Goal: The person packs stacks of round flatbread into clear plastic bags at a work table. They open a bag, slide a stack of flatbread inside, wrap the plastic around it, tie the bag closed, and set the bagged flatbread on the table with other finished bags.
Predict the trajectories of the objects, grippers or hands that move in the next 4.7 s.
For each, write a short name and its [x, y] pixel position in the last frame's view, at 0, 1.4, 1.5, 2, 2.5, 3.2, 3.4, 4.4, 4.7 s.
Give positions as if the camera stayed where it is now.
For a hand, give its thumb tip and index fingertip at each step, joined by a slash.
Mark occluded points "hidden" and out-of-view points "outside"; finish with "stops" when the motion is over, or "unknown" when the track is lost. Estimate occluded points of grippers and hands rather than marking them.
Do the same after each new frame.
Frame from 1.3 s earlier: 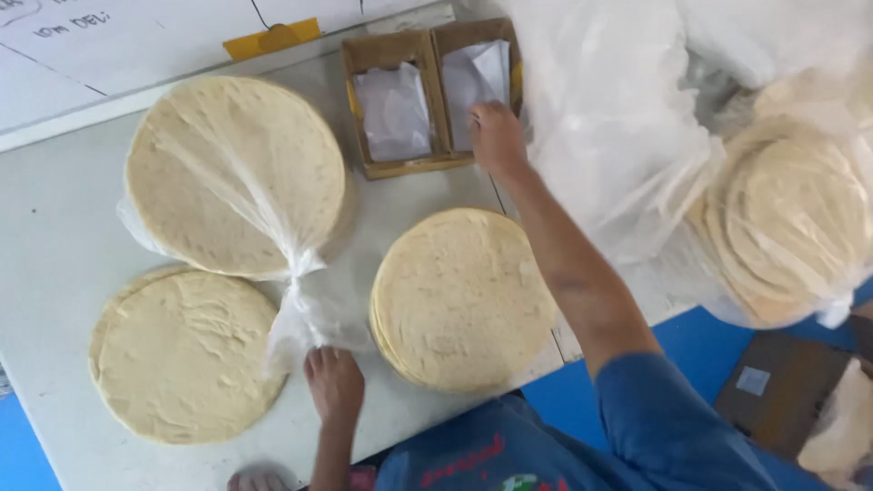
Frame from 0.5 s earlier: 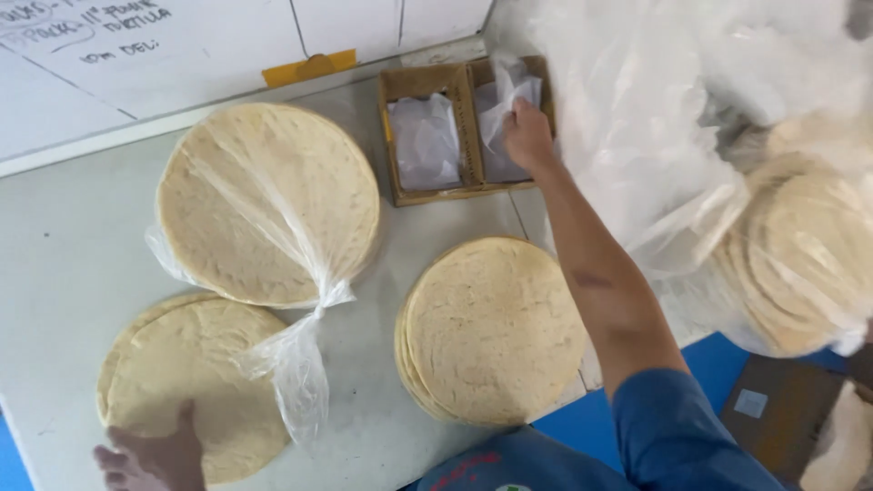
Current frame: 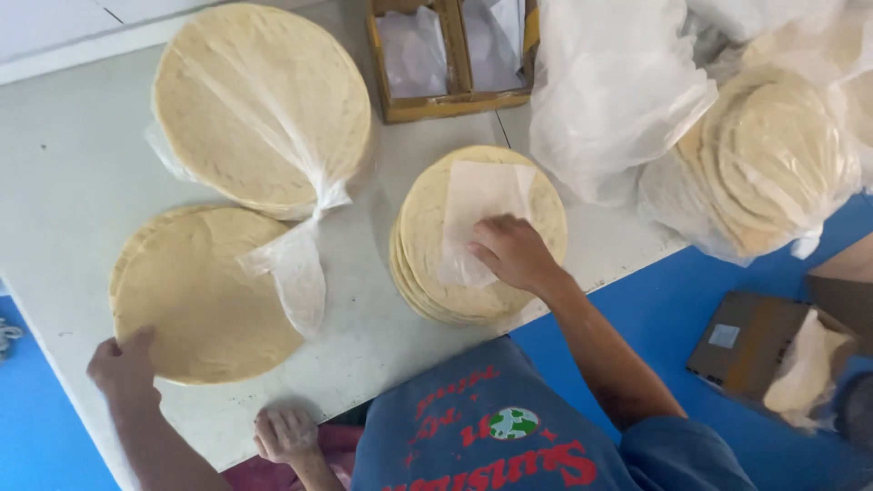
stack of round flatbreads: [475, 237] [461, 253] [458, 258] [451, 267] [456, 258] stops
round flatbread: [207, 296] [460, 249] [458, 256] [451, 267] [457, 258] stops
round flatbread: hidden [172, 307] [172, 307] [172, 307] [172, 307] [173, 311] [172, 307] [213, 296] [89, 338]
white paper sheet: [492, 41] [492, 41] [492, 41] [492, 41] [489, 52] [489, 25] [481, 22] [505, 52] [431, 168]
left hand: [150, 332]/[135, 338] [393, 269]/[364, 250] [394, 279]/[363, 274] [477, 298]/[451, 251] [304, 268]/[250, 247] [134, 310]/[65, 339] [136, 305]/[50, 342] [146, 296]/[111, 282] [53, 332]/[10, 302]
right hand: [473, 253]/[475, 242] [530, 192]/[522, 183] [520, 202]/[513, 190] [511, 137]/[509, 131] [478, 75]/[473, 80] [479, 45]/[483, 37] [472, 47]/[476, 45] [524, 48]/[524, 55] [438, 209]/[446, 203]

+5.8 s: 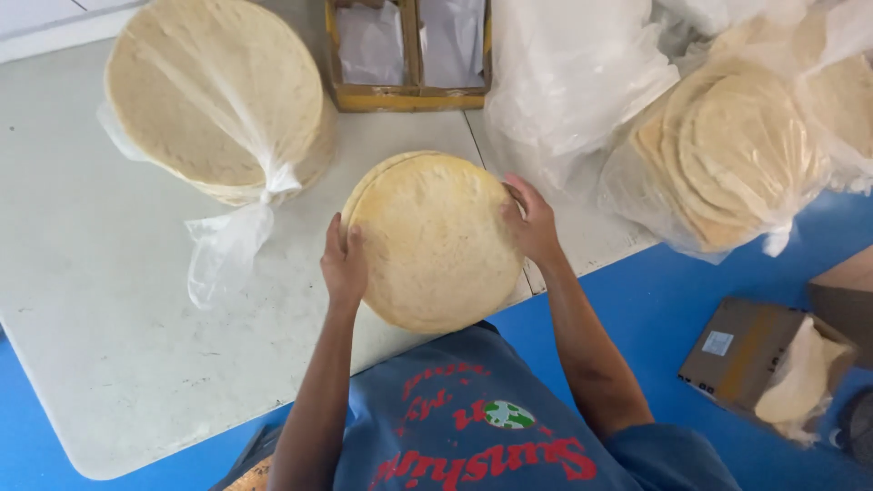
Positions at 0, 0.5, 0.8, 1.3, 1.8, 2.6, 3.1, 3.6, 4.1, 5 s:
stack of round flatbreads: [431, 239] [428, 236] [435, 231] [414, 232] [408, 238] [395, 248] [383, 255] [375, 260] [381, 256] [388, 254]
left hand: [357, 227]/[336, 213] [358, 229]/[338, 217] [370, 234]/[347, 222] [348, 235]/[351, 220] [360, 240]/[362, 226] [353, 253]/[356, 235] [363, 262]/[361, 242] [363, 265]/[362, 247] [355, 264]/[352, 244] [365, 262]/[367, 245]
right hand: [503, 206]/[510, 177] [488, 186]/[494, 169] [492, 187]/[507, 160] [396, 217]/[380, 198] [391, 229]/[352, 212] [392, 244]/[346, 215] [397, 245]/[369, 220] [338, 266]/[346, 230] [351, 239]/[364, 233] [356, 243]/[361, 230]

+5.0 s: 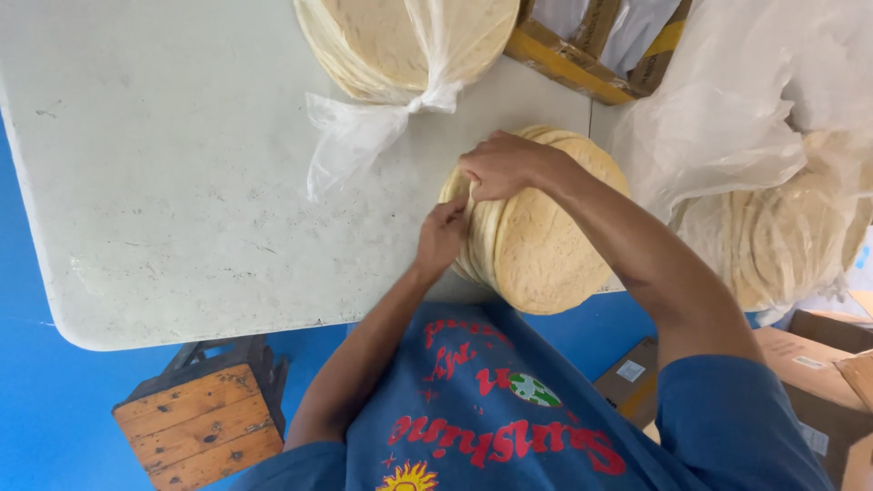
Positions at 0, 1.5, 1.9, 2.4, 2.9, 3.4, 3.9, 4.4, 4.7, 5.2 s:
stack of round flatbreads: [539, 221] [596, 241] [596, 241] [596, 241] [596, 241] [596, 241] [596, 241] [596, 241] [596, 241] [535, 235]
clear plastic bag: hidden [649, 117] [647, 121] [666, 187] [694, 245] [573, 225] [603, 238] [448, 113] [485, 119] [504, 110]
left hand: [459, 216]/[463, 201] [516, 229]/[529, 177] [523, 247]/[539, 190] [593, 285]/[616, 257] [644, 255]/[661, 247] [503, 190]/[493, 161] [435, 243]/[432, 228] [292, 143]/[270, 123] [534, 220]/[541, 174] [463, 148]/[458, 139]
right hand: [480, 196]/[486, 185] [620, 173]/[634, 169] [622, 177]/[633, 164] [671, 280]/[664, 271] [649, 290]/[657, 282] [674, 228]/[673, 218] [637, 245]/[632, 235] [631, 79]/[624, 78] [614, 83]/[601, 76] [571, 135]/[546, 144]

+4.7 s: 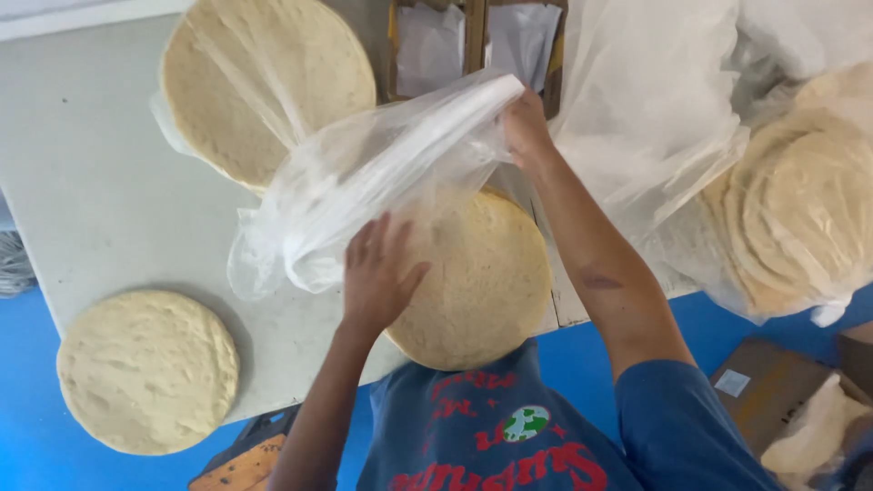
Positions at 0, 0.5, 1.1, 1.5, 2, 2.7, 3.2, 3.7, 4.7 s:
stack of round flatbreads: [461, 278] [456, 268] [437, 287] [454, 287] [454, 287] [454, 287] [454, 287] [454, 294] [427, 308]
clear plastic bag: [382, 170] [412, 149] [416, 156] [367, 179] [380, 148] [348, 75] [403, 153] [412, 163] [418, 165]
left hand: [425, 264]/[406, 223] [393, 194]/[391, 186] [394, 191]/[401, 176] [406, 234]/[416, 206] [267, 171]/[257, 143] [269, 153]/[209, 107] [400, 222]/[399, 195] [411, 180]/[420, 188] [411, 204]/[422, 237]
right hand: [494, 87]/[481, 84] [481, 149]/[470, 163] [444, 202]/[447, 209] [474, 144]/[514, 99] [513, 154]/[502, 164] [583, 11]/[563, 25] [528, 110]/[524, 102] [474, 194]/[479, 195] [427, 229]/[434, 231]

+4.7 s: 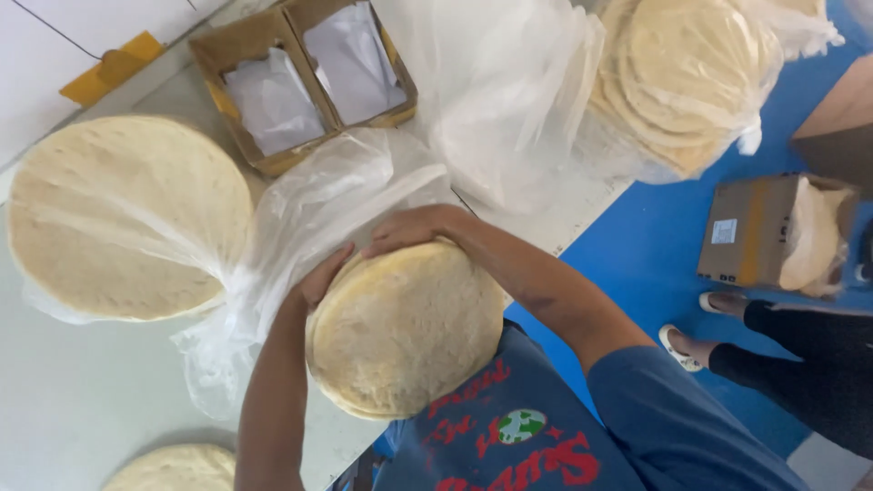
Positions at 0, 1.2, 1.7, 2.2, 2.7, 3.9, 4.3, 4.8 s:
stack of round flatbreads: [405, 327] [389, 300] [389, 300] [389, 300] [389, 300] [386, 283] [385, 293] [403, 304]
clear plastic bag: [334, 205] [371, 218] [352, 232] [342, 240] [363, 246] [383, 261] [382, 276] [408, 317]
left hand: [349, 242]/[377, 265] [384, 258]/[380, 246] [257, 256]/[227, 269] [227, 293]/[219, 292] [288, 324]/[284, 313] [256, 289]/[269, 291] [349, 396]/[307, 343] [376, 403]/[378, 385]
right hand: [369, 257]/[382, 254] [438, 214]/[441, 188] [433, 277]/[424, 255] [451, 254]/[447, 246] [478, 252]/[477, 242] [447, 218]/[439, 216] [495, 337]/[483, 281] [523, 351]/[517, 345]

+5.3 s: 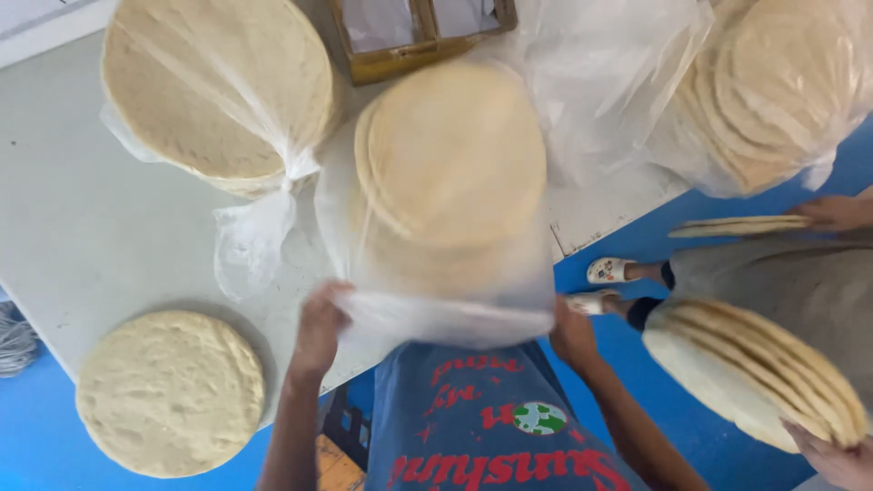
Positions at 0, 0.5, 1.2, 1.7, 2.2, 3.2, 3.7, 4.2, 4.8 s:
stack of round flatbreads: [447, 177] [436, 201] [431, 221] [423, 217] [434, 273] [485, 204] [460, 214] [457, 162] [461, 199]
clear plastic bag: [439, 211] [429, 232] [428, 235] [426, 245] [430, 275] [489, 238] [454, 247] [464, 211] [464, 241]
left hand: [341, 308]/[351, 290] [378, 298]/[366, 303] [352, 292]/[354, 282] [364, 319]/[351, 308] [375, 377]/[368, 379] [396, 287]/[366, 281] [463, 305]/[459, 294] [453, 297]/[443, 287] [423, 275]/[402, 269]
right hand: [554, 320]/[548, 299] [491, 277]/[493, 247] [531, 233]/[512, 216] [513, 260]/[509, 245] [502, 345]/[504, 329] [538, 309]/[548, 287] [516, 323]/[497, 311] [551, 247]/[522, 222] [486, 118]/[479, 119]

